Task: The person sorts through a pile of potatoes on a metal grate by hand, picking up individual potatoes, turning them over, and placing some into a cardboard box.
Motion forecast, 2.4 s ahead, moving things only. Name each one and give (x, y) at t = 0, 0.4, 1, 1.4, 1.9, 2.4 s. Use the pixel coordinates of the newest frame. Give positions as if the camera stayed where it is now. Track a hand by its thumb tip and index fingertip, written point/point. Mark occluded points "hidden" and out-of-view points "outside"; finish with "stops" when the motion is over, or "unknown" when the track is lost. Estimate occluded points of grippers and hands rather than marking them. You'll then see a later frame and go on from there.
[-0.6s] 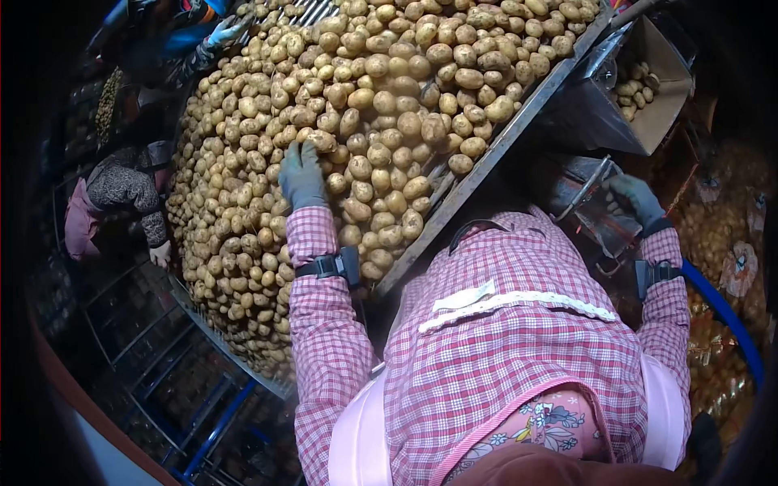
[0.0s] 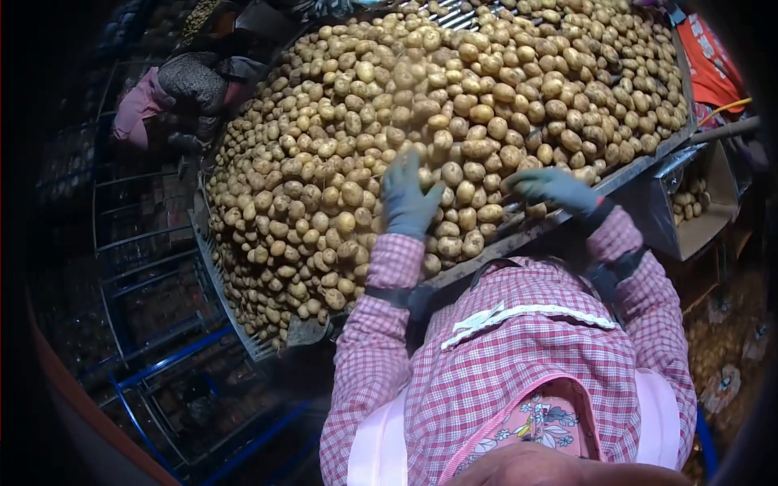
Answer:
brownish potato: hidden hidden hidden (505, 109) (455, 111) hidden
left hand: (441, 183)/(415, 149) (459, 175)/(430, 126) (501, 118)/(474, 70) (340, 112)/(318, 109) (429, 94)/(418, 79) (409, 55)/(401, 48)
right hand: (520, 188)/(509, 183) (479, 194)/(465, 174) (512, 123)/(504, 113) (525, 103)/(518, 101) (467, 105)/(457, 110) (481, 102)/(469, 107)

